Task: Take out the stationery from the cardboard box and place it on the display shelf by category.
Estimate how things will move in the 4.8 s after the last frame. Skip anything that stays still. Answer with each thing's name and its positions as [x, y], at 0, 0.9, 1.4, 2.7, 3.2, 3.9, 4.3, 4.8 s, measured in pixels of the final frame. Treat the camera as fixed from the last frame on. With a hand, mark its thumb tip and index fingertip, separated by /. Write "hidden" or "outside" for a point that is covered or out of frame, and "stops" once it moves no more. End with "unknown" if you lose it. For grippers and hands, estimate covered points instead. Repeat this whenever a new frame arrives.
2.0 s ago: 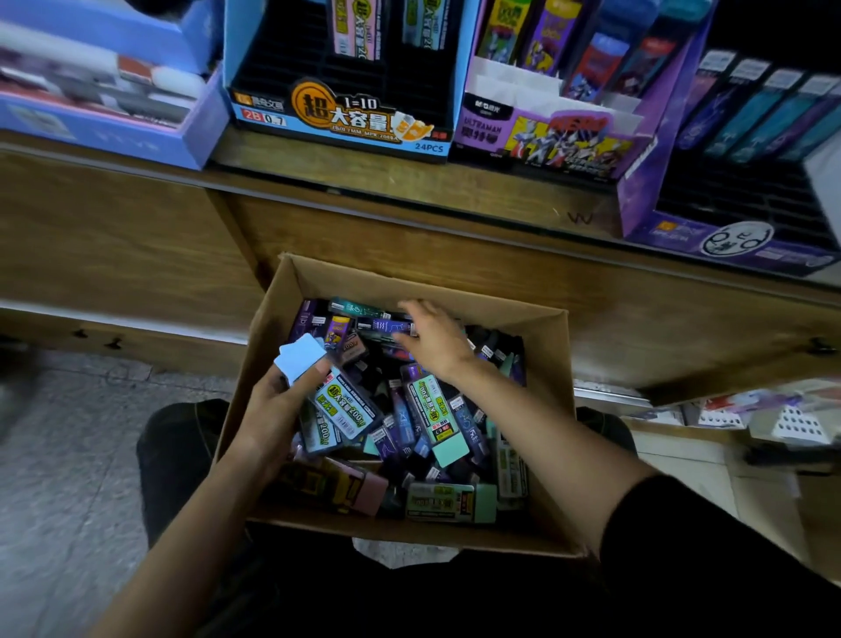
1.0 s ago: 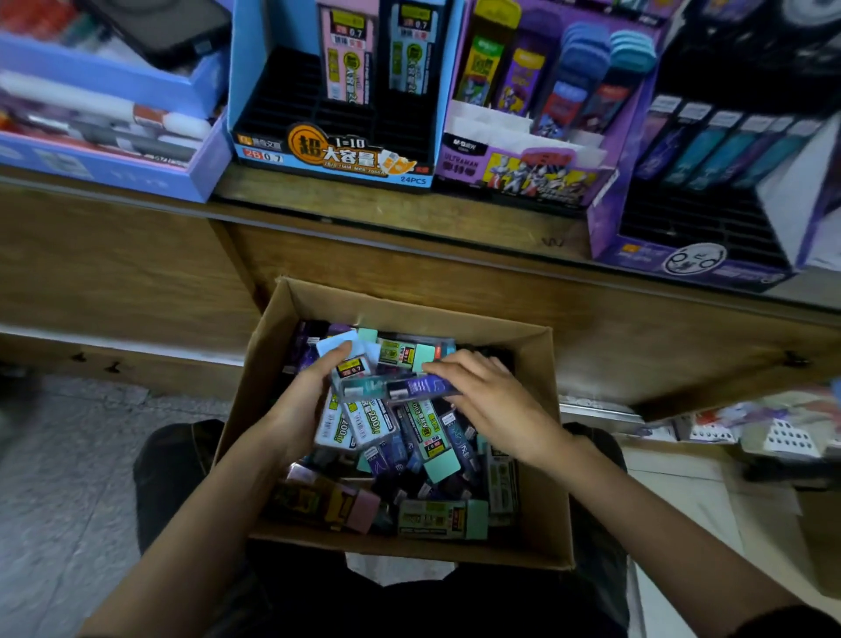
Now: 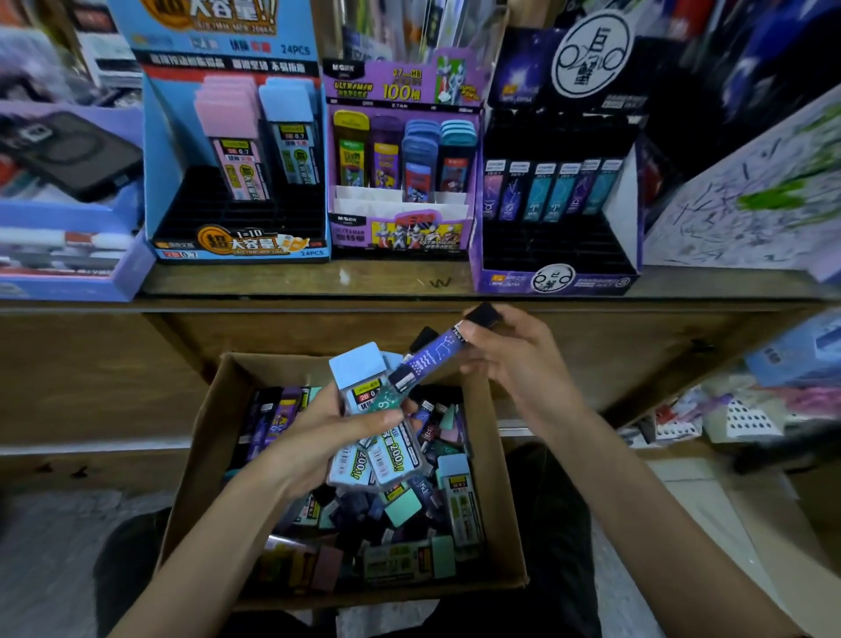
light-blue capped wide lead case: [377, 414] [398, 337] [427, 317] [466, 286] [466, 280] [426, 272] [365, 205] [284, 114]
light-blue capped wide lead case: [355, 447] [379, 367] [408, 351] [440, 315] [441, 309] [388, 286] [278, 256] [116, 254]
slim purple lead tube with black cap: [440, 349] [594, 181] [590, 190] stops
slim green lead tube with black cap: [394, 385] [414, 289] [444, 267] [628, 174] [619, 186] [609, 192] stops
left hand: [395, 418]/[400, 372] [421, 328]/[414, 292] [450, 309]/[443, 275] [468, 242]/[482, 241] [470, 234]/[485, 234] [440, 227]/[443, 207] [286, 196]/[304, 195] [109, 193]/[135, 191]
right hand: [464, 329]/[460, 322] [595, 168]/[603, 141] [592, 171]/[609, 181] [642, 152]/[648, 139] [633, 165]/[645, 131] [434, 209]/[437, 222] [392, 146]/[397, 149] [290, 74]/[302, 68]

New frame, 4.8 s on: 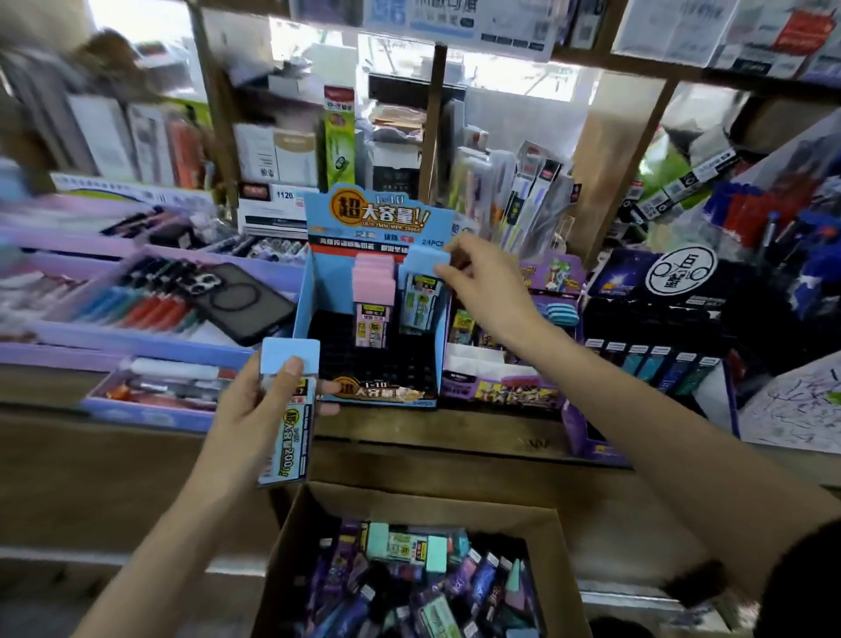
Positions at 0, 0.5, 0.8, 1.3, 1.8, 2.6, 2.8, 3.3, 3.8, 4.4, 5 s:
light-blue capped wide lead case: [422, 291] [415, 301] [410, 302] [411, 306] hidden hidden hidden hidden hidden hidden hidden
light-blue capped wide lead case: [288, 409] [299, 409] [309, 412] [312, 399] [368, 360] [414, 304] [410, 317] [412, 313] [416, 315] [414, 321] [414, 321]
left hand: [295, 358]/[313, 356] [302, 358]/[322, 352] [314, 363]/[333, 358] [314, 351]/[332, 349] [375, 303]/[393, 304] [373, 388]/[362, 365] [372, 388]/[362, 365] [373, 387]/[362, 363] [372, 388]/[362, 361] [339, 620]/[333, 578] outside/[342, 592]
right hand: [435, 265]/[442, 259] [425, 278]/[430, 263] [415, 272]/[421, 260] [424, 283]/[430, 277] [390, 310]/[386, 294] [429, 285]/[429, 273] [426, 286]/[425, 273] [424, 291]/[424, 277] [431, 300]/[433, 274] [462, 582]/[456, 577] [397, 637]/[410, 590]

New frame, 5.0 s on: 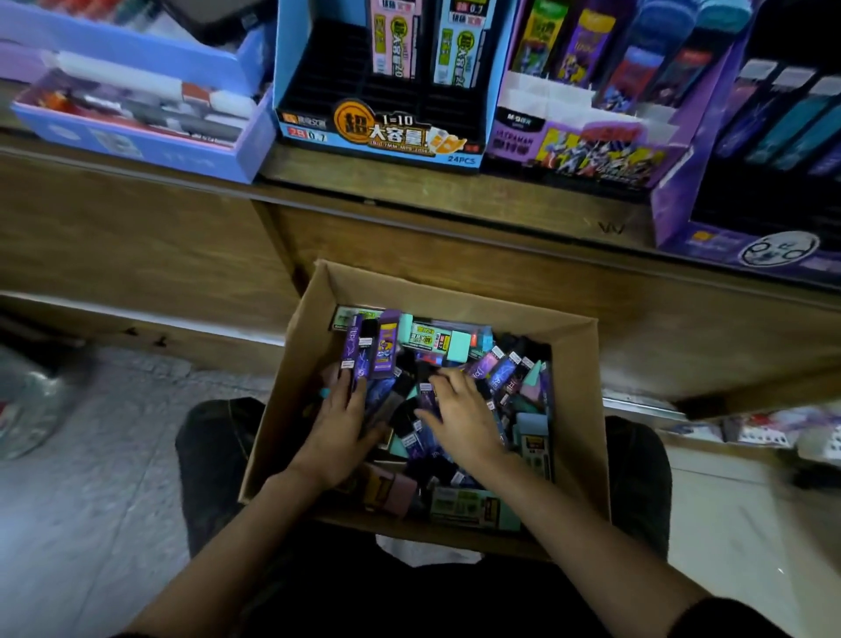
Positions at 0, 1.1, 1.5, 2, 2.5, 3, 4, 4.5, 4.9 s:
purple Ultraman lead case: hidden [347, 417] [345, 399] [341, 391] [377, 390] [417, 365] [444, 287] [526, 177] [522, 163]
teal Ultraman lead case: hidden [364, 412] [363, 394] [355, 381] [398, 380] [436, 332] [472, 251] [570, 136] [566, 119]
slim pink-blue lead tube with black cap: hidden hidden [409, 429] [401, 436] [469, 353] [487, 346] [648, 300] outside [812, 82]
slim purple-teal lead tube with black cap: [427, 392] [420, 401] [426, 399] [435, 396] [447, 392] [462, 375] [502, 326] [585, 237] [583, 223]
left hand: [385, 417]/[364, 365] [366, 438]/[355, 408] [367, 413]/[350, 383] [365, 392]/[355, 374] [406, 358]/[400, 356] [445, 313]/[441, 317] [485, 253]/[492, 239] [587, 138]/[594, 114] [583, 116]/[591, 83]
right hand: [414, 405]/[430, 372] [398, 431]/[424, 404] [428, 454]/[424, 434] [398, 465]/[411, 433] [429, 373]/[425, 379] [430, 381]/[434, 353] [649, 269]/[580, 257] outside [774, 80]/[803, 49]

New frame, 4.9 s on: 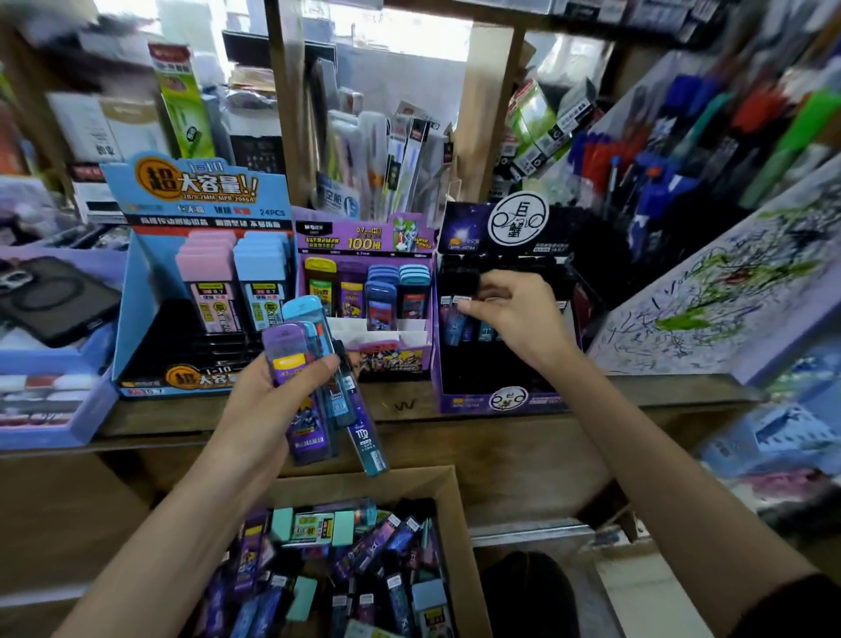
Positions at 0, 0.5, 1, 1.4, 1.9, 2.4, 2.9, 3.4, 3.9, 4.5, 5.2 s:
purple Ultraman lead case: [298, 393] [307, 398] [311, 386] [328, 382] [331, 385] [329, 388] [336, 396] [340, 405] [308, 381] [307, 396] [311, 394]
teal Ultraman lead case: [322, 360] [329, 364] [332, 351] [351, 352] [358, 356] [355, 357] [362, 367] [373, 379] [443, 277] [413, 295] [406, 279]
teal Ultraman lead case: hidden hidden hidden hidden hidden hidden hidden hidden [331, 355] [335, 366] [341, 380]
slim purple-teal lead tube with black cap: [360, 418] [367, 423] [371, 414] [487, 327] [473, 318] [488, 317] [489, 322] [479, 323] [469, 324] stops
left hand: [332, 357]/[333, 337] [340, 362]/[340, 342] [344, 349]/[344, 331] [364, 350]/[368, 329] [369, 355]/[371, 333] [365, 356]/[366, 337] [372, 364]/[374, 342] [382, 375]/[392, 356] [344, 353]/[352, 342] [338, 363]/[335, 348] [340, 363]/[351, 339]
right hand: [456, 306]/[458, 293] [452, 311]/[474, 323] [357, 368]/[361, 353] [496, 288]/[507, 277] [469, 291]/[474, 280] [503, 293]/[510, 280] [480, 300]/[483, 294] [416, 311]/[416, 320] [465, 236]/[468, 231] [419, 274]/[422, 263] [360, 316]/[360, 324]

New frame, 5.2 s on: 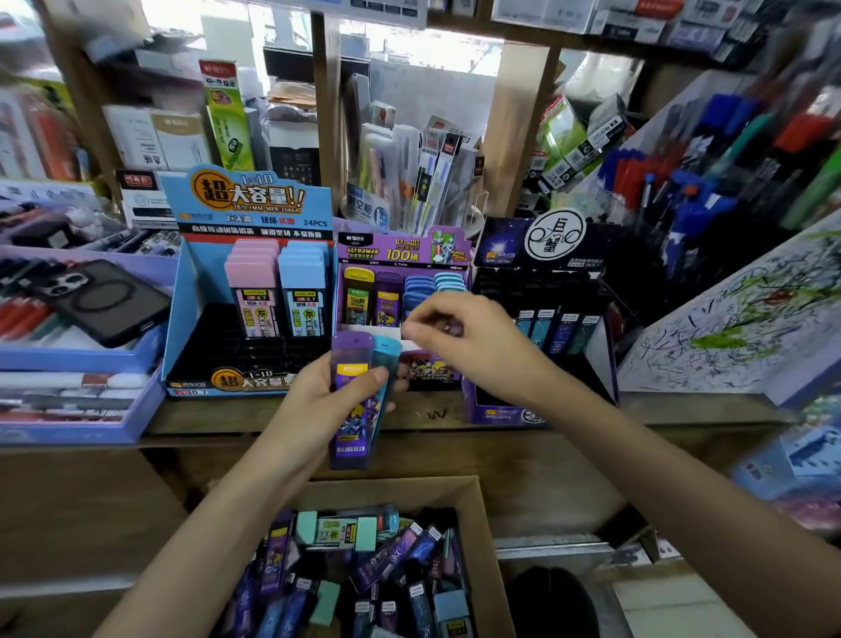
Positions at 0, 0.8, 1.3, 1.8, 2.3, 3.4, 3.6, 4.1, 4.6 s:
purple Ultraman lead case: [351, 400] [333, 398] [333, 402] [355, 372] [390, 292] [388, 302] stops
teal Ultraman lead case: [380, 388] [456, 302] [449, 315] stops
bunch of slim purple lead tubes: hidden hidden hidden hidden hidden hidden [280, 625] [280, 625] [262, 610]
left hand: [384, 372]/[391, 348] [367, 365]/[362, 348] [369, 372]/[367, 353] [389, 372]/[381, 348] [345, 367]/[342, 338] [310, 568]/[314, 544] outside/[280, 597] outside/[269, 619] [290, 605]/[235, 605]
right hand: [403, 327]/[403, 334] [468, 274]/[469, 272] [453, 288]/[459, 280] [362, 338]/[366, 333] [387, 262]/[391, 254] [403, 520]/[397, 514] [409, 600]/[410, 601] outside outside

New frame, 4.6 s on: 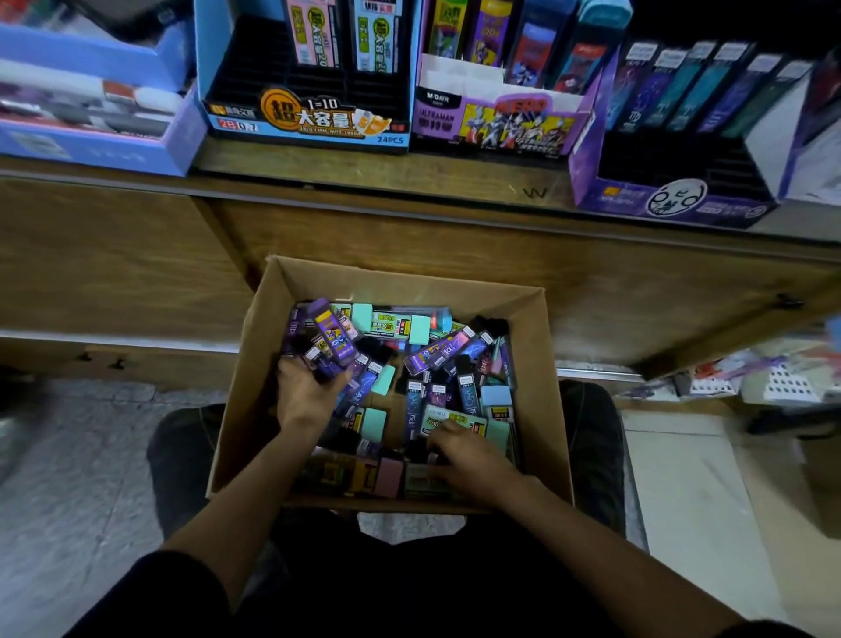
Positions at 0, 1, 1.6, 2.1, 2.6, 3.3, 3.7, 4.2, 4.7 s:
mint-green capped wide lead case: [464, 429] [457, 414] [458, 438] [447, 373] [428, 349] [436, 283] [459, 187] [489, 177] [505, 175]
slim violet-blue lead tube with black cap: hidden hidden hidden hidden [457, 357] [533, 214] [740, 54] [716, 62] [693, 83]
bunch of slim purple lead tubes: [328, 371] [373, 390] [345, 374] [397, 357] [404, 317] [416, 198] [449, 71] [501, 72] [526, 71]
left hand: [350, 375]/[301, 368] [383, 415]/[365, 390] [361, 390]/[354, 378] [422, 370]/[403, 338] [429, 330]/[420, 314] [440, 259]/[441, 231] [473, 147]/[466, 113] [506, 139]/[498, 101] [528, 136]/[519, 102]
right hand: [430, 463]/[429, 445] [424, 471]/[431, 468] [451, 425]/[450, 413] [447, 352]/[450, 352] [443, 324]/[438, 329] [546, 197]/[537, 189] [768, 15]/outside [729, 41]/[749, 10] [698, 70]/[710, 42]

